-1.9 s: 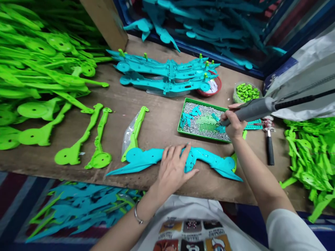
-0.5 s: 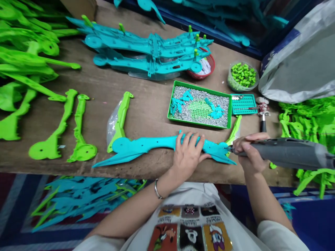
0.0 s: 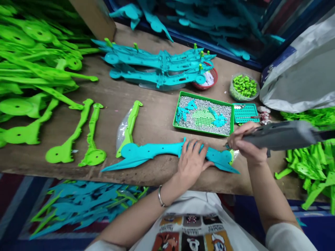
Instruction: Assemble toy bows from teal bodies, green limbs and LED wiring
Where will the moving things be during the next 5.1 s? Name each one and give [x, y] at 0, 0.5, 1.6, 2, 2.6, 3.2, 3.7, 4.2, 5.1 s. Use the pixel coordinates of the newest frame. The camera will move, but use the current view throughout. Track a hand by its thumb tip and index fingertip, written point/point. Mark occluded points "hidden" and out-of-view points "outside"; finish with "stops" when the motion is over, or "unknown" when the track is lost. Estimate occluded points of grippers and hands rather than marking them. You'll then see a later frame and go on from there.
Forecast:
grey electric screwdriver: [280, 136] [251, 104] [251, 130] [244, 115] [238, 99] [231, 96] [256, 159] [234, 159] [233, 96]
teal toy bow with green limbs: [186, 150] [185, 151] [197, 151] [196, 152] [196, 150] [198, 150] [198, 151] [197, 151] [202, 150]
left hand: [213, 162]/[209, 144] [184, 167]/[180, 141] [202, 167]/[190, 142] [201, 167]/[189, 142] [202, 166]/[189, 141] [201, 165]/[191, 140] [200, 165]/[192, 140] [199, 164]/[191, 141] [180, 151]/[175, 140]
right hand: [237, 143]/[237, 132] [223, 104]/[227, 100] [212, 132]/[216, 124] unknown

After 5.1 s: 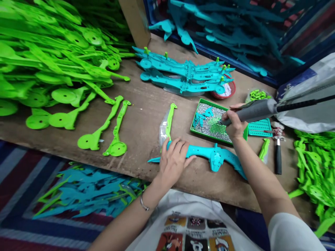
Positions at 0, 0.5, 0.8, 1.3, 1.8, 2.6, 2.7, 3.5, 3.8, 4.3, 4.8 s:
grey electric screwdriver: [255, 110] [273, 134] [249, 148] [247, 138] [253, 110] [233, 147] [226, 145] [254, 111] [250, 108] [256, 117] [193, 138]
teal toy bow with green limbs: [216, 157] [223, 157] [221, 159] [222, 159] [222, 157] [218, 157] [217, 156] [222, 158] [221, 157] [220, 158] [214, 154]
left hand: [194, 155]/[191, 143] [203, 155]/[198, 145] [203, 155]/[198, 144] [202, 154]/[198, 144] [192, 159]/[183, 139] [190, 161]/[180, 142] [189, 161]/[179, 142] [189, 160]/[180, 141] [189, 160]/[180, 141] [184, 162]/[170, 141] [183, 164]/[170, 142]
right hand: [229, 111]/[231, 112] [236, 128]/[239, 123] [218, 146]/[222, 139] [216, 144]/[218, 135] [228, 110]/[232, 107] [206, 147]/[209, 138] [202, 146]/[205, 139] [228, 109]/[232, 106] [225, 109]/[230, 106] [226, 113]/[230, 113] [176, 141]/[181, 136]

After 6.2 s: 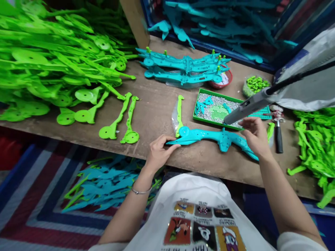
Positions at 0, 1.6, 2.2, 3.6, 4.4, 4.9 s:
teal toy bow with green limbs: [224, 139] [212, 178] [210, 178] [217, 199] [215, 189] [201, 162]
black-handled hammer with wrapped head: [278, 128] [300, 171] [288, 214] [204, 173] [272, 150] [284, 144]
left hand: [179, 144]/[175, 141] [193, 174]/[214, 164] [193, 173]/[212, 164] [217, 182]/[223, 179] [198, 177]/[221, 171] [184, 161]/[200, 149]
right hand: [241, 131]/[244, 120] [300, 193]/[293, 185] [288, 229]/[284, 212] [211, 180]/[199, 168] [277, 161]/[275, 153] [287, 151]/[287, 149]

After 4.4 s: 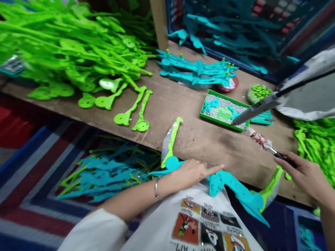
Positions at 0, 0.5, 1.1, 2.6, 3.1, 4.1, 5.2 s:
teal toy bow with green limbs: [216, 181] [204, 156] [215, 144] [208, 141] [210, 141] [207, 133] [215, 136]
black-handled hammer with wrapped head: [272, 151] [284, 149] [281, 132] stops
left hand: [200, 169]/[222, 164] [188, 152]/[204, 143] [206, 141]/[213, 135] [175, 135]/[179, 137] [169, 128]/[169, 132] [242, 158]/[234, 156] [210, 145]/[210, 128]
right hand: [276, 160]/[275, 154] [286, 155]/[286, 154] [234, 142]/[232, 130] [161, 116]/[161, 118] [208, 127]/[199, 126] [253, 169]/[250, 158] [241, 88]/[237, 87]

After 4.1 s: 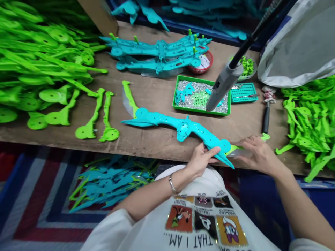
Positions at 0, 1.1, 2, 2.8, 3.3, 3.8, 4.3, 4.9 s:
teal toy bow with green limbs: [184, 128] [193, 129] [192, 128] [193, 129] [195, 131] [195, 131] [195, 122] [194, 118]
left hand: [221, 148]/[216, 146] [190, 140]/[185, 121] [191, 141]/[184, 122] [190, 139]/[185, 123] [193, 144]/[186, 126] [186, 136]/[187, 127] [182, 127]/[184, 119] [145, 124]/[147, 114]
right hand: [237, 155]/[234, 145] [214, 66]/[211, 66] [201, 62]/[203, 64] [228, 106]/[229, 105] [220, 127]/[220, 128] [217, 131]/[217, 129] [240, 135]/[237, 127] [242, 127]/[241, 118]

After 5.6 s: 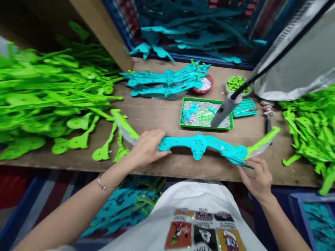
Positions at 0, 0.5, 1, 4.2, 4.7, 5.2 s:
teal toy bow with green limbs: [198, 146] [188, 144] [189, 147] hidden hidden hidden
teal bow body half with LED wiring: outside outside hidden outside [250, 141] [214, 154]
left hand: [169, 149]/[166, 139] [160, 141]/[156, 137] [159, 143]/[156, 139] [200, 168]/[214, 163] [220, 164]/[219, 155] [178, 155]/[178, 144]
right hand: [239, 166]/[244, 163] [241, 160]/[250, 143] [239, 164]/[245, 147] outside [218, 180]/[218, 173] [255, 120]/[253, 118]

